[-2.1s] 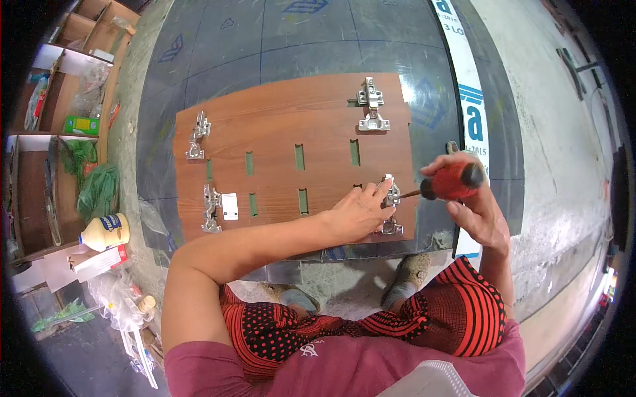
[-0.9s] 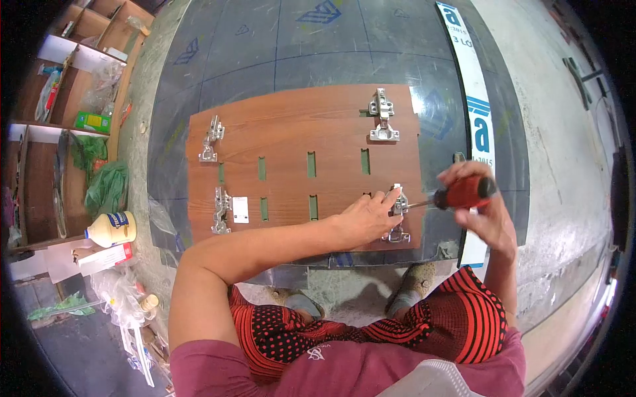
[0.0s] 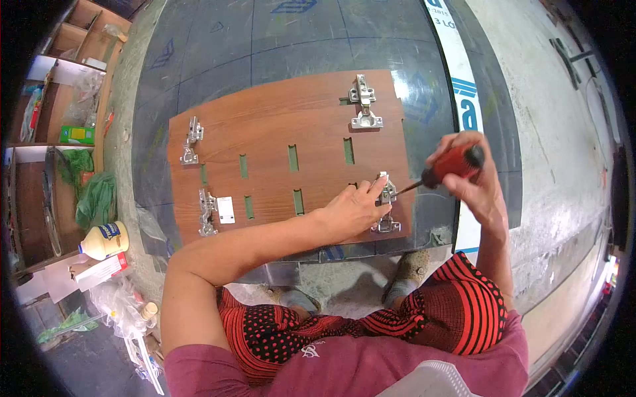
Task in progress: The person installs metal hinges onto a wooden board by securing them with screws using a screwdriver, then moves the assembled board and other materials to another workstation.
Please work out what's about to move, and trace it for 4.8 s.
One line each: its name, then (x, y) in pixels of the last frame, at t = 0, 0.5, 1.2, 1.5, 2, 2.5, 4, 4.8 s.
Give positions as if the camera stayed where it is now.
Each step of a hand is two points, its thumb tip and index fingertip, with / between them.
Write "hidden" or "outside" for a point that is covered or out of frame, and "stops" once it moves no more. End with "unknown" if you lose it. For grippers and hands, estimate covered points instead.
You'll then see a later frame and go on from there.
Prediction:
red and black screwdriver: (443, 171) (442, 185) (450, 185) (444, 194) (427, 195) (426, 210) (421, 192) (439, 178)
right hand: (443, 182)/(446, 133) (449, 205)/(447, 157) (456, 185)/(465, 153) (455, 204)/(462, 162) (426, 213)/(437, 165) (415, 233)/(422, 186) (415, 204)/(423, 167) (440, 180)/(450, 147)

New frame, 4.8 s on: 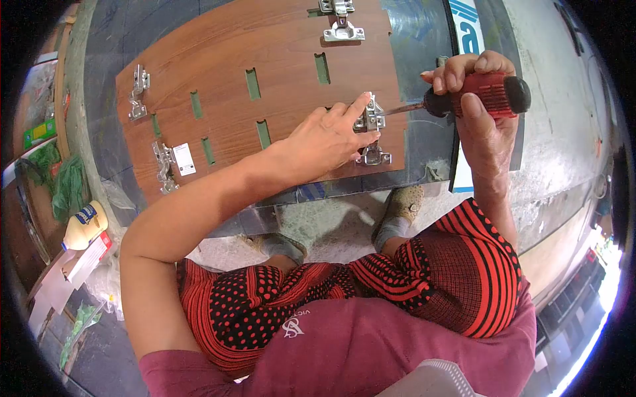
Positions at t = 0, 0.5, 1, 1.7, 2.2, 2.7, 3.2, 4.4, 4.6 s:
red and black screwdriver: (459, 99) (466, 81) (488, 67) hidden outside outside outside outside outside
left hand: (354, 155)/(374, 131) (354, 158)/(371, 136) (355, 165)/(362, 142) (278, 41)/outside (342, 23)/outside (340, 24)/outside (340, 24)/outside unknown
right hand: (463, 101)/(475, 58) (478, 87)/(488, 50) (498, 72)/(497, 32) unknown

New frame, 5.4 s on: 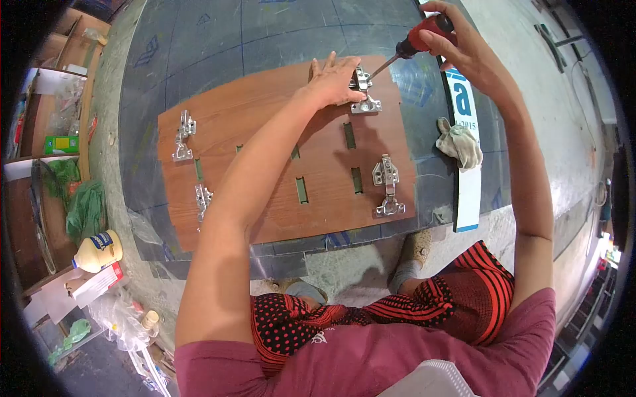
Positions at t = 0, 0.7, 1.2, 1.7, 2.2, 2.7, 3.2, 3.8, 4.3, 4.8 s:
red and black screwdriver: (413, 43) (404, 42) (400, 39) (401, 39) (403, 39) (389, 43) (378, 42) (386, 45) (392, 51) (397, 48)
right hand: (423, 27)/(432, 19) (406, 34)/(412, 23) (399, 36)/(405, 25) (403, 22)/(420, 10) (402, 22)/(408, 23) (383, 27)/(389, 32) (386, 26)/(393, 15) (401, 40)/(397, 22) (403, 42)/(390, 12) (411, 33)/(418, 9)

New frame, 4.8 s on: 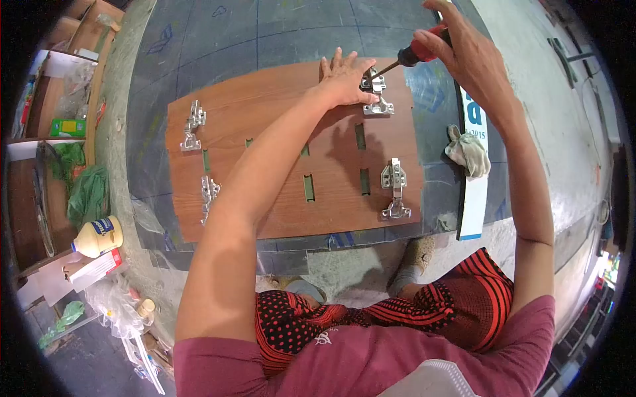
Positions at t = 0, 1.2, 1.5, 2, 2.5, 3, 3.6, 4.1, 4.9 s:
red and black screwdriver: (415, 53) (407, 52) (396, 36) (403, 49) (404, 54) (396, 68) (394, 50) (396, 47) (428, 45)
right hand: (430, 39)/(438, 16) (423, 44)/(418, 22) (397, 10)/(419, 15) (405, 27)/(426, 33) (415, 41)/(424, 33) (407, 73)/(400, 48) (396, 39)/(411, 25) (397, 26)/(399, 17) (439, 21)/(443, 22)

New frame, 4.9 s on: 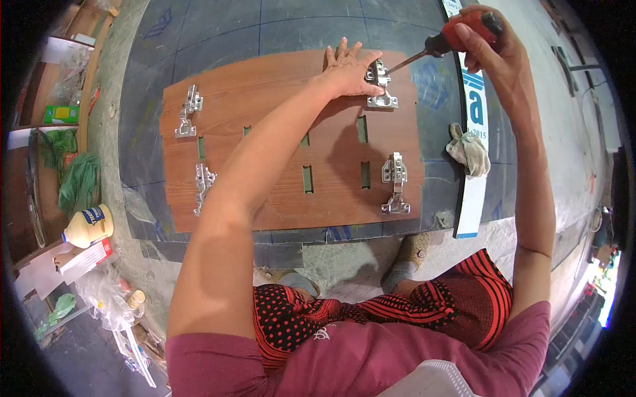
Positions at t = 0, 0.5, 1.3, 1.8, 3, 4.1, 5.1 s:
red and black screwdriver: (446, 41) (436, 47) (443, 48) (434, 48) (441, 42) (438, 48) (455, 81)
right hand: (461, 18)/(462, 21) (448, 35)/(447, 27) (452, 34)/(458, 29) (439, 35)/(448, 26) (464, 26)/(463, 13) (461, 37)/(461, 21) (469, 85)/(463, 68)

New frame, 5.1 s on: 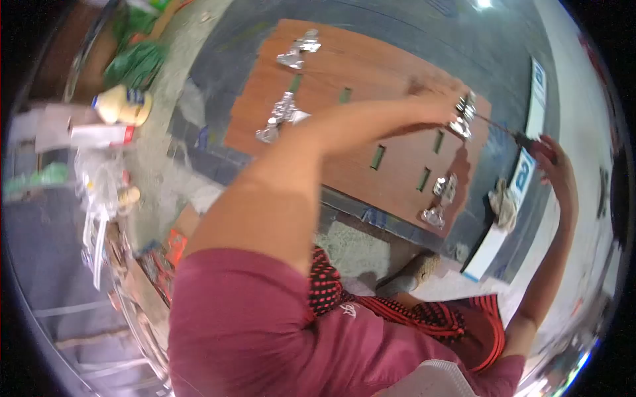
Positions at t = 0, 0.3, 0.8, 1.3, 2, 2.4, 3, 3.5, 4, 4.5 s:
red and black screwdriver: (528, 144) (507, 185) (478, 183) (472, 184) stops
left hand: (459, 124)/(466, 93) (373, 141)/(378, 124) (217, 171)/(216, 179) (303, 119)/(291, 106) unknown
right hand: (540, 151)/(540, 137) (509, 208)/(515, 207) (483, 201)/(490, 205) (543, 229)/(541, 212) unknown

